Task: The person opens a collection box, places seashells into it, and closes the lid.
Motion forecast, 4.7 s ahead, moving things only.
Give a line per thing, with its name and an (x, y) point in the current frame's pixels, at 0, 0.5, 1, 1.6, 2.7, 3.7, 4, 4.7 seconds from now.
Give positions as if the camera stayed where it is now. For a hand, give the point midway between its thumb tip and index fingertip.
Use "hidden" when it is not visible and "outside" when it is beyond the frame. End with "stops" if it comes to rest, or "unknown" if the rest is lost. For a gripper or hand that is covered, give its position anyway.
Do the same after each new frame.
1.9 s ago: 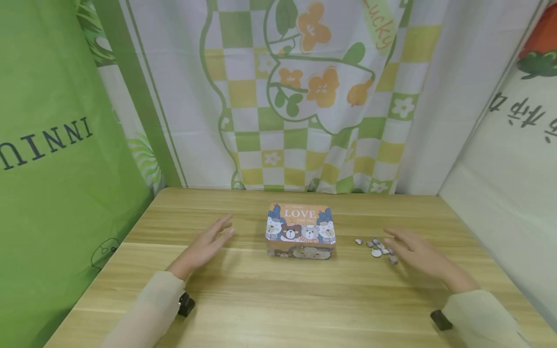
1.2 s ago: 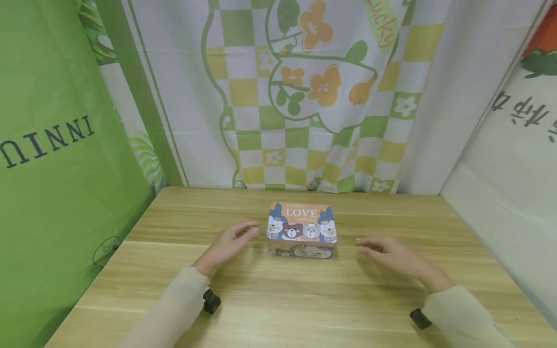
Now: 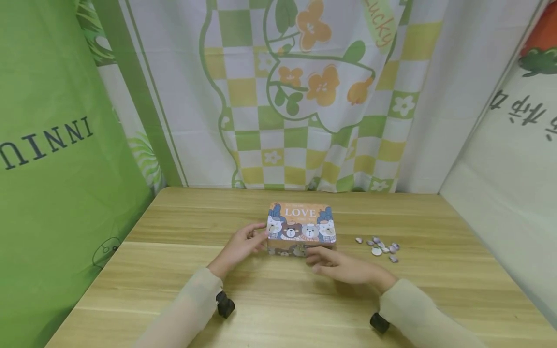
left hand: (272, 227) (272, 228) (272, 227) (270, 222) (274, 214) (273, 200) (274, 194) (273, 186)
right hand: (313, 257) (310, 254) (303, 256) (304, 252) (321, 239) (339, 209) (337, 204) (334, 194)

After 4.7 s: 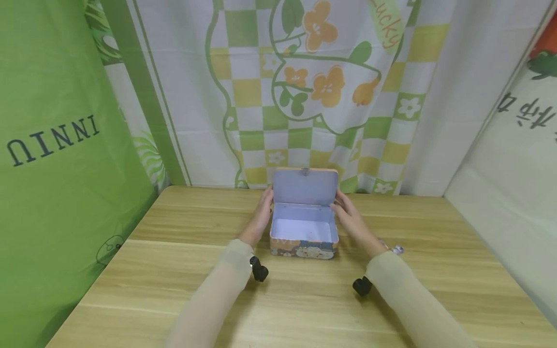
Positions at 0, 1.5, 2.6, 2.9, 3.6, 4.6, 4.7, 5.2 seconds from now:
small white seashell: (362, 242) (362, 242) (362, 242) (362, 242) (362, 242) (361, 238) (360, 234) (346, 219)
left hand: (277, 186) (280, 189) (283, 219) stops
right hand: (338, 195) (333, 198) (351, 207) (357, 209) (362, 238) (361, 236) (360, 233) (347, 218)

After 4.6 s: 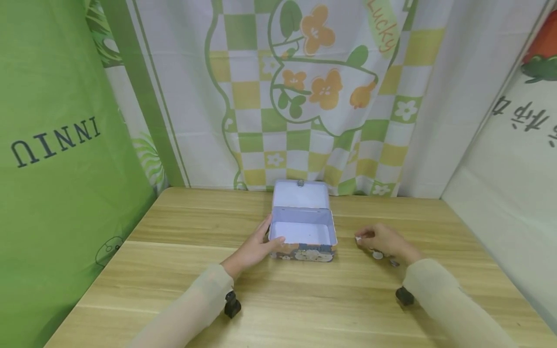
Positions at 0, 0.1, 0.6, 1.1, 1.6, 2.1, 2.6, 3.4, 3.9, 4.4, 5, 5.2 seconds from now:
small white seashell: (359, 239) (358, 235) (344, 220) (316, 220) (295, 224) (290, 227) stops
right hand: (359, 237) (358, 234) (344, 219) (319, 220) (298, 224) (293, 227) (297, 226) (331, 226) (357, 236) (372, 251) stops

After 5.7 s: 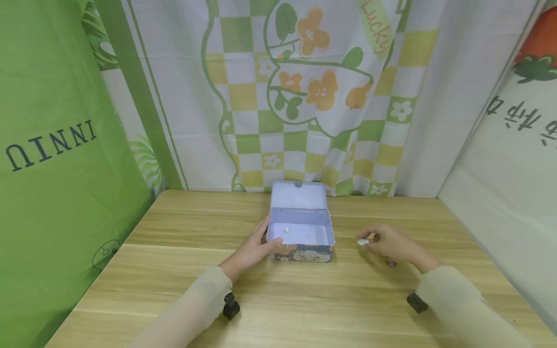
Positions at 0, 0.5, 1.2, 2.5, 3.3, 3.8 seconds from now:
round white seashell: (363, 242) (348, 231) (318, 227) (303, 240) stops
right hand: (363, 241) (348, 231) (320, 228) (299, 227) (319, 222) (346, 222)

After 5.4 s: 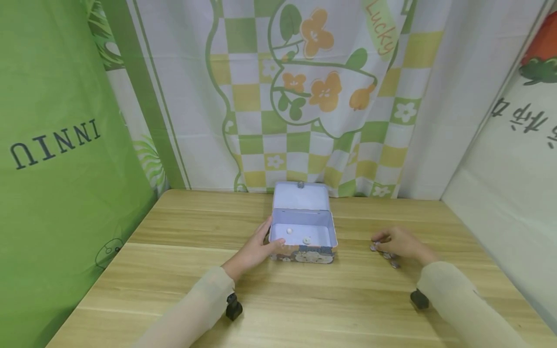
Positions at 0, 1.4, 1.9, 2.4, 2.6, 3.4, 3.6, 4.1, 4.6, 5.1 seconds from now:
small purple seashell: (375, 246) (353, 225) (334, 221) (315, 222) (309, 225) (306, 237) stops
right hand: (376, 243) (352, 224) (334, 221) (317, 223) (312, 225) (302, 227) (304, 226) (315, 226) (336, 227) (358, 232)

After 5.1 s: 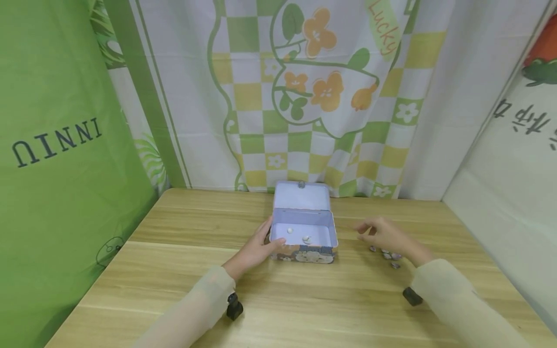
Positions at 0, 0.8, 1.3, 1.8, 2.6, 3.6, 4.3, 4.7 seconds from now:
small grey seashell: (372, 248) (372, 248) (372, 247) (370, 242) (351, 229) (321, 222) (320, 239) (320, 239)
right hand: (359, 232) (371, 247) (372, 248) (370, 242) (351, 228) (323, 221) (317, 225) (320, 225)

